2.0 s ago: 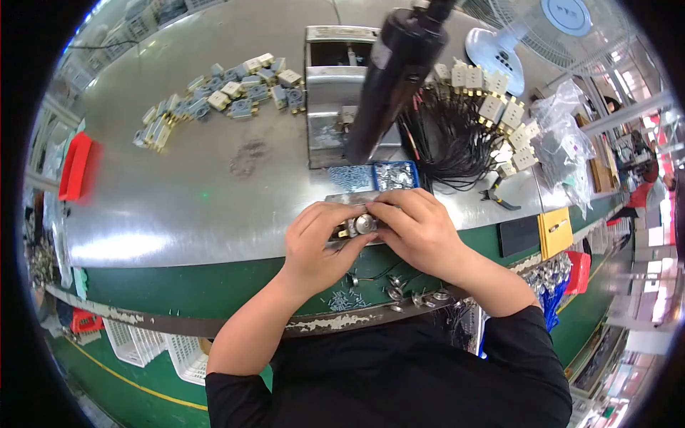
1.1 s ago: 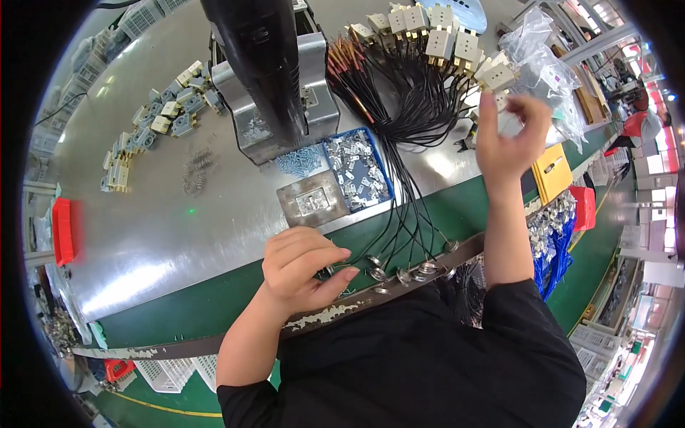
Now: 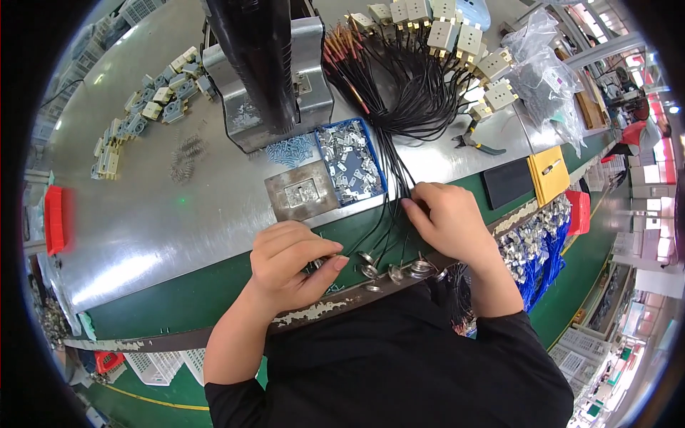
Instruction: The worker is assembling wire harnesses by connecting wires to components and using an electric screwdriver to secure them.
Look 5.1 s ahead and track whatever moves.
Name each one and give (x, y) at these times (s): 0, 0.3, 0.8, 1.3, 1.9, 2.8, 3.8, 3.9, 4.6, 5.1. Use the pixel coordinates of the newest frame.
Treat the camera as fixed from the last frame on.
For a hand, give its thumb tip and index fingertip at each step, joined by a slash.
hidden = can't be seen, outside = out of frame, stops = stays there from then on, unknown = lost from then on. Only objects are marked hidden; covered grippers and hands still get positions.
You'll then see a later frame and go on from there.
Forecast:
round metal disc with black wire: (447, 243) (448, 243) (310, 200) (261, 211) (269, 203) (316, 207) (288, 226) (280, 220) (285, 187) (282, 198)
left hand: (343, 254)/(336, 247) (338, 253)/(333, 247) (312, 229)/(289, 157) (300, 229)/(286, 206) (293, 230)/(279, 205) (324, 224)/(331, 192) (310, 220)/(327, 199) (295, 215)/(319, 197) (318, 190)/(317, 178) (296, 202)/(309, 197)
right hand: (406, 204)/(423, 207) (422, 195)/(422, 197) (355, 196)/(358, 192) (332, 203)/(321, 197) (334, 212)/(317, 195) (334, 229)/(355, 211) (338, 181)/(314, 170) (341, 186)/(314, 186) (345, 184)/(319, 167) (345, 198)/(312, 169)

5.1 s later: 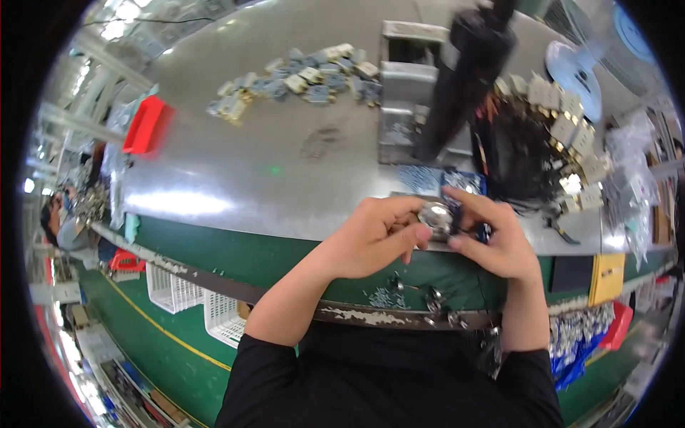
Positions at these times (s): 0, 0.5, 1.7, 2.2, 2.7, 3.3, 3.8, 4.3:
round metal disc with black wire: (435, 217) (467, 206) (465, 204) (483, 205) (496, 202) (475, 213) (493, 201) (477, 195)
gray and cream switch housing with brass terminals: hidden hidden (384, 209) (402, 210) (421, 218) stops
small metal coil spring: hidden hidden hidden hidden hidden hidden (404, 189) (422, 214)
left hand: (423, 222)/(430, 223) (247, 116)/(235, 103) (383, 222)/(382, 194) (411, 213)/(414, 191) (424, 231)/(427, 209) (388, 175)/(388, 166) (394, 193)/(409, 175) (420, 227)/(422, 211)
right hand: (456, 235)/(442, 202) (471, 228)/(476, 216) (476, 221)/(483, 212) (488, 218)/(486, 210) (495, 216)/(490, 208) (487, 227)/(483, 219) (510, 218)/(493, 207) (485, 218)/(480, 202)

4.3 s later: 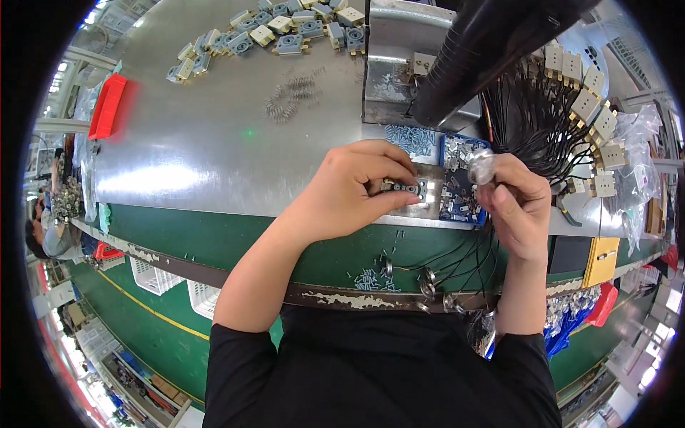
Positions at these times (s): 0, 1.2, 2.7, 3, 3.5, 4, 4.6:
round metal disc with black wire: (481, 167) (412, 190) stops
black electric screwdriver: (487, 48) (487, 48) (487, 48) (487, 48) (528, 25) (548, 18) (539, 9)
left hand: (407, 202)/(411, 182) (412, 205)/(417, 178) (417, 206)/(415, 176) (417, 204)/(428, 177) (415, 208)/(426, 181) stops
right hand: (490, 195)/(483, 175) (451, 199)/(440, 188) (439, 183)/(431, 159) (477, 157)/(482, 134) (630, 51)/outside unknown

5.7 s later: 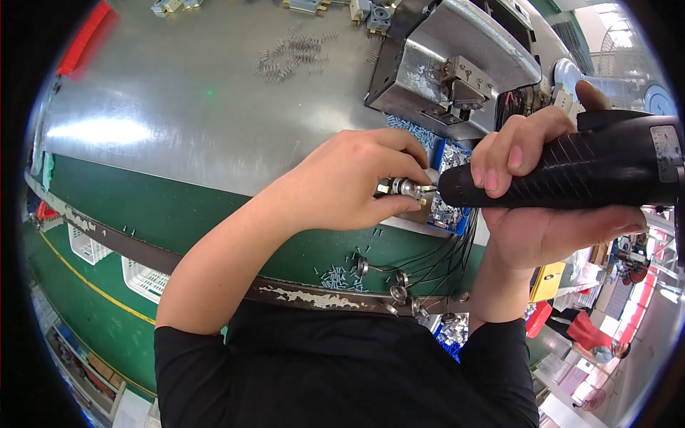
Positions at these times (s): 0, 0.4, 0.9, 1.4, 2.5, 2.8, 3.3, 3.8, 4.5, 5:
black electric screwdriver: (567, 166) (561, 185) (561, 195) (602, 101) (584, 90) (549, 157) (536, 158) (533, 181) (568, 165) (561, 195)
right hand: (651, 245)/(565, 62) (626, 299)/(577, 94) (615, 300)/(569, 101) unknown

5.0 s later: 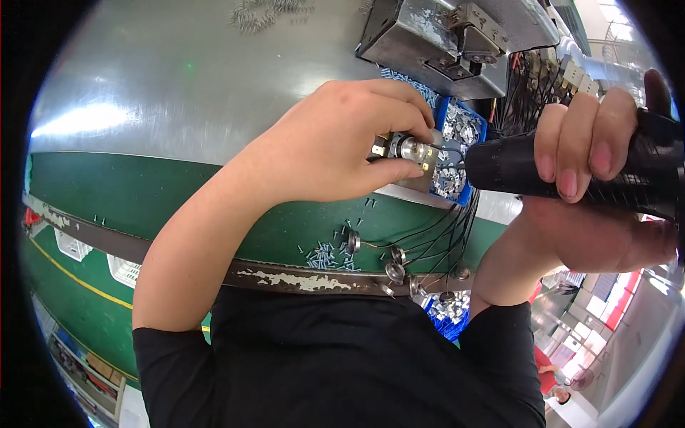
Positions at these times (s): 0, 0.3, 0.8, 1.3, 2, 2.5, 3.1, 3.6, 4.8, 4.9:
black electric screwdriver: (583, 166) (572, 162) (569, 177) (591, 166) (626, 178) (620, 169) (628, 202) (611, 216) (615, 50) (613, 50)
left hand: (403, 170)/(422, 137) (412, 169)/(420, 138) (412, 169)/(421, 140) (405, 172)/(421, 137) (408, 173)/(430, 137) (408, 172)/(425, 139) (416, 189)/(439, 143) (390, 228)/(399, 210) (400, 176)/(424, 144) (399, 177)/(422, 145)
right hand: (665, 272)/(635, 98) (662, 270)/(616, 96) (652, 297)/(592, 126) (664, 295)/(602, 128) unknown

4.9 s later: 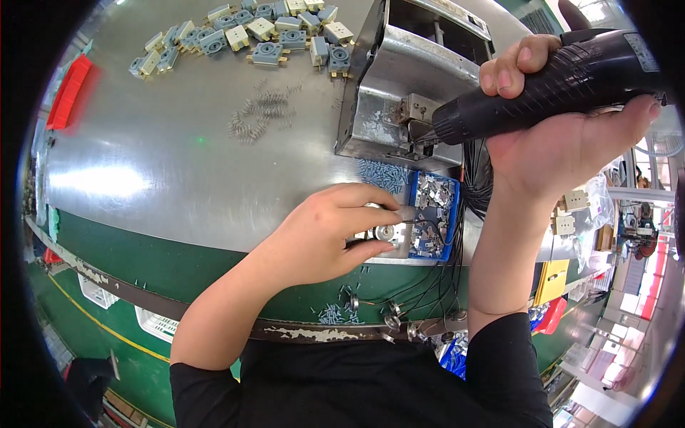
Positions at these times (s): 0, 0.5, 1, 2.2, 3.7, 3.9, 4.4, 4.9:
black electric screwdriver: (551, 88) (541, 78) (575, 123) (565, 208) (518, 230) (509, 236) (486, 257) (479, 253)
left hand: (383, 248)/(397, 221) (384, 247)/(396, 220) (387, 249)/(397, 216) (387, 234)/(379, 219) (391, 247)/(394, 216) (390, 244)/(395, 218) (388, 242)/(395, 217) (393, 237)/(398, 215)
right hand: (669, 146)/(549, 3) (653, 137)/(517, 8) unknown

